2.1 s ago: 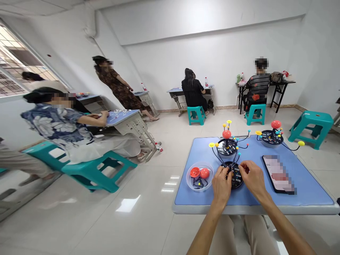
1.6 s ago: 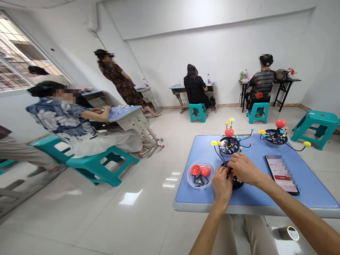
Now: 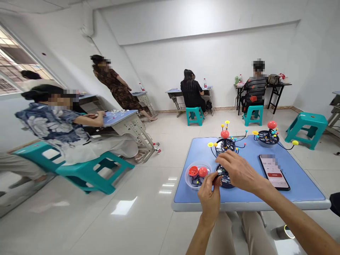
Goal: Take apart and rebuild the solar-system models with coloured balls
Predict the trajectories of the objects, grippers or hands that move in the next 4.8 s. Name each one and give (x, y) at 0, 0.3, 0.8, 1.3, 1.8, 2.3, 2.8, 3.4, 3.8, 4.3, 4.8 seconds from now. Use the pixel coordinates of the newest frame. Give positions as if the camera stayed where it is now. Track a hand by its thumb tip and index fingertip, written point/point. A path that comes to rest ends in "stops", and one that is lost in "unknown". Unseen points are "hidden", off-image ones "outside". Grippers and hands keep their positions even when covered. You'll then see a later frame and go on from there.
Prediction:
small turquoise planet ball: hidden (226, 162) (230, 168) (227, 168) (223, 169) (220, 170) (235, 165) (219, 181) (214, 183) (211, 177) (208, 173)
short curved black rod: hidden (221, 171) (225, 178) (224, 180) (219, 182) (217, 182) (232, 174) (216, 188) (212, 199) (209, 196) (195, 196)
black connector arm: (217, 178) (212, 180) (214, 185) (212, 188) (210, 191) (208, 193) (193, 184) hidden hidden hidden hidden
left hand: (219, 177)/(219, 174) (214, 179)/(213, 176) (216, 185)/(216, 183) (216, 189)/(215, 185) (213, 190)/(212, 190) (212, 194)/(211, 192) (193, 185)/(194, 183) (215, 183)/(218, 184) (215, 189)/(217, 195) (212, 196)/(211, 204) (198, 186)/(199, 191)
right hand: (228, 167)/(218, 166) (241, 163)/(239, 163) (224, 179)/(223, 182) (221, 181)/(221, 185) (217, 180)/(219, 188) (215, 181)/(215, 191) (230, 169)/(229, 175) (211, 188)/(215, 198) (219, 188)/(218, 190) (210, 188)/(211, 197) (210, 172)/(209, 173)

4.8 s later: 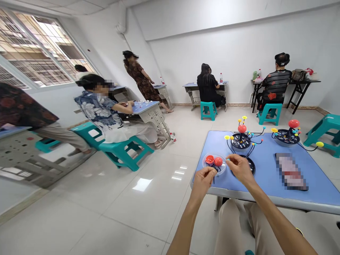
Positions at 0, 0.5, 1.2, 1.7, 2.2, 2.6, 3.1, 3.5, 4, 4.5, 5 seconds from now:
small turquoise planet ball: (225, 161) (221, 163) (217, 167) stops
small orange planet ball: (253, 144) (253, 144) (253, 144) (253, 144) (254, 143) (253, 143) (260, 144) (269, 144) (249, 151) (263, 161) (262, 160)
medium curved black rod: (250, 152) (250, 152) (250, 152) (250, 152) (251, 150) (250, 150) (257, 149) (264, 150) (261, 159) (256, 170) (254, 172)
black connector arm: hidden hidden hidden hidden hidden hidden hidden hidden (236, 170) (242, 175) (240, 183)
left hand: (216, 170)/(216, 175) (213, 161)/(215, 167) (241, 165)/(243, 161) (239, 164)/(243, 162) (239, 164)/(243, 166) (240, 165)/(242, 161) (241, 165)/(242, 162) (242, 164)/(241, 158) (239, 168)/(239, 172) (242, 175)/(241, 177) (244, 180)/(246, 181)
right hand: (227, 160)/(226, 162) (221, 166)/(218, 166) (246, 161)/(243, 158) (245, 162)/(241, 163) (243, 159)/(240, 164) (247, 163)/(241, 162) (246, 157)/(243, 160) (249, 158)/(248, 162) (247, 172)/(240, 173) (257, 168)/(255, 173) (256, 167)/(253, 173)

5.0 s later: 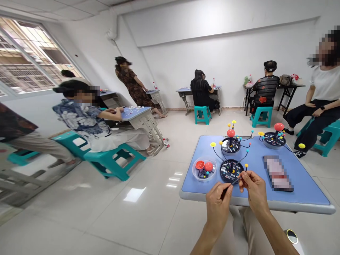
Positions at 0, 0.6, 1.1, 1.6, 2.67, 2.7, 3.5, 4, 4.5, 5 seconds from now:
small orange planet ball: (246, 165) (245, 166) (238, 163) (243, 161) (228, 172) (230, 173) (228, 183) (218, 166) hidden hidden
medium curved black rod: (241, 177) (238, 177) (233, 176) (238, 176) (229, 181) (229, 182) (224, 195) (204, 178) hidden hidden
black connector arm: (226, 189) (227, 194) (222, 189) (228, 195) (218, 182) (219, 182) hidden hidden hidden hidden
left hand: (230, 186)/(233, 187) (229, 191)/(232, 189) (225, 186)/(229, 189) (231, 188)/(236, 190) (228, 176)/(231, 179) (228, 176)/(231, 180) (228, 187)/(228, 193) (204, 172)/(204, 177) (202, 166)/(204, 171) (230, 173)/(229, 165)
right hand: (242, 172)/(240, 178) (239, 169)/(239, 177) (235, 175)/(235, 180) (239, 170)/(239, 176) (228, 181)/(229, 193) (227, 182)/(228, 194) (226, 185)/(226, 188) (220, 166)/(217, 167) (215, 171)/(211, 170) (240, 163)/(236, 162)

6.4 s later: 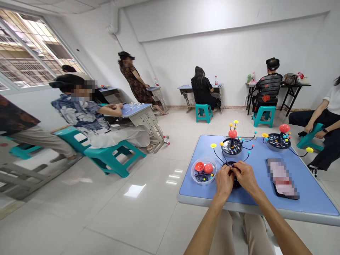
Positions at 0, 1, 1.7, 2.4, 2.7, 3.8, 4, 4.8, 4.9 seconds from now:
light blue planet ball: (249, 152) (258, 149) (255, 161) (259, 171) (254, 167) (250, 168) (254, 170) (252, 172) (252, 173)
long curved black rod: (246, 159) (253, 155) (246, 168) (247, 178) (244, 179) (241, 180) (243, 181) (241, 185) (240, 186)
long black connector arm: hidden hidden (223, 171) (226, 184) (226, 189) (222, 189) (223, 190) (223, 204) (220, 201)
left hand: (230, 173)/(234, 175) (233, 174)/(234, 171) (228, 172)/(228, 171) (230, 186)/(232, 185) (230, 189)/(233, 190) (225, 190)/(229, 192) (226, 189)/(229, 193) (227, 199)/(231, 201) (225, 197)/(228, 197)
right hand: (234, 167)/(231, 173) (238, 161)/(233, 163) (250, 175)/(245, 173) (244, 178)/(242, 184) (243, 176)/(242, 179) (241, 177)/(239, 180) (241, 181)/(239, 184) stops

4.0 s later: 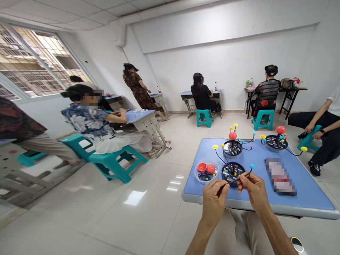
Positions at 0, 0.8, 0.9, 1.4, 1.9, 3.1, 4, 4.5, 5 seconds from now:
light blue planet ball: (252, 166) (250, 168) (250, 169) (243, 171) (233, 176) (230, 183) (220, 166) (215, 171) (207, 178)
long curved black rod: (243, 176) (241, 181) (240, 181) (234, 178) (224, 185) (220, 183) (214, 170) (207, 174) (199, 178)
long black connector arm: (225, 185) (225, 197) (222, 195) (215, 182) (204, 184) (193, 178) (203, 168) hidden hidden
left hand: (227, 184)/(230, 187) (228, 192)/(232, 194) (226, 190)/(229, 191) (227, 177)/(229, 181) (215, 180)/(217, 188) (187, 172)/(190, 180) (207, 168)/(208, 168) (205, 173)/(205, 173) (203, 178)/(204, 185)
right hand: (240, 176)/(239, 180) (241, 175)/(242, 182) (241, 176)/(241, 182) (235, 178)/(234, 179) (231, 176)/(230, 180) (222, 183)/(222, 188) (210, 170)/(211, 175) (211, 174)/(213, 176) (204, 179)/(204, 180)

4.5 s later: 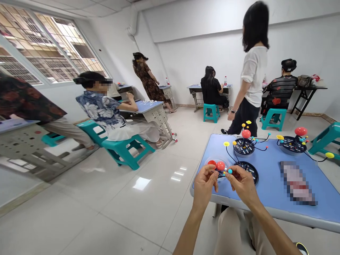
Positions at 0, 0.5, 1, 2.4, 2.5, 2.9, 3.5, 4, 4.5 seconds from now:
light blue planet ball: (230, 171) (221, 177) (218, 177) hidden hidden hidden (227, 160) hidden hidden
long curved black rod: (222, 172) (212, 176) (207, 177) (211, 170) (212, 171) (211, 176) (202, 170) hidden hidden
left hand: (219, 171)/(218, 171) (216, 176)/(217, 183) (210, 174)/(212, 181) (220, 171)/(220, 176) (221, 171)/(222, 175) (220, 173)/(221, 177) (212, 170)/(211, 177) (219, 171)/(212, 177) (241, 169)/(243, 171)
right hand: (226, 173)/(226, 174) (217, 177)/(216, 178) (216, 176)/(213, 179) (221, 170)/(218, 172) (221, 169)/(218, 172) (223, 173)/(217, 175) (228, 163)/(225, 162) (226, 167)/(225, 168) (246, 171)/(244, 169)

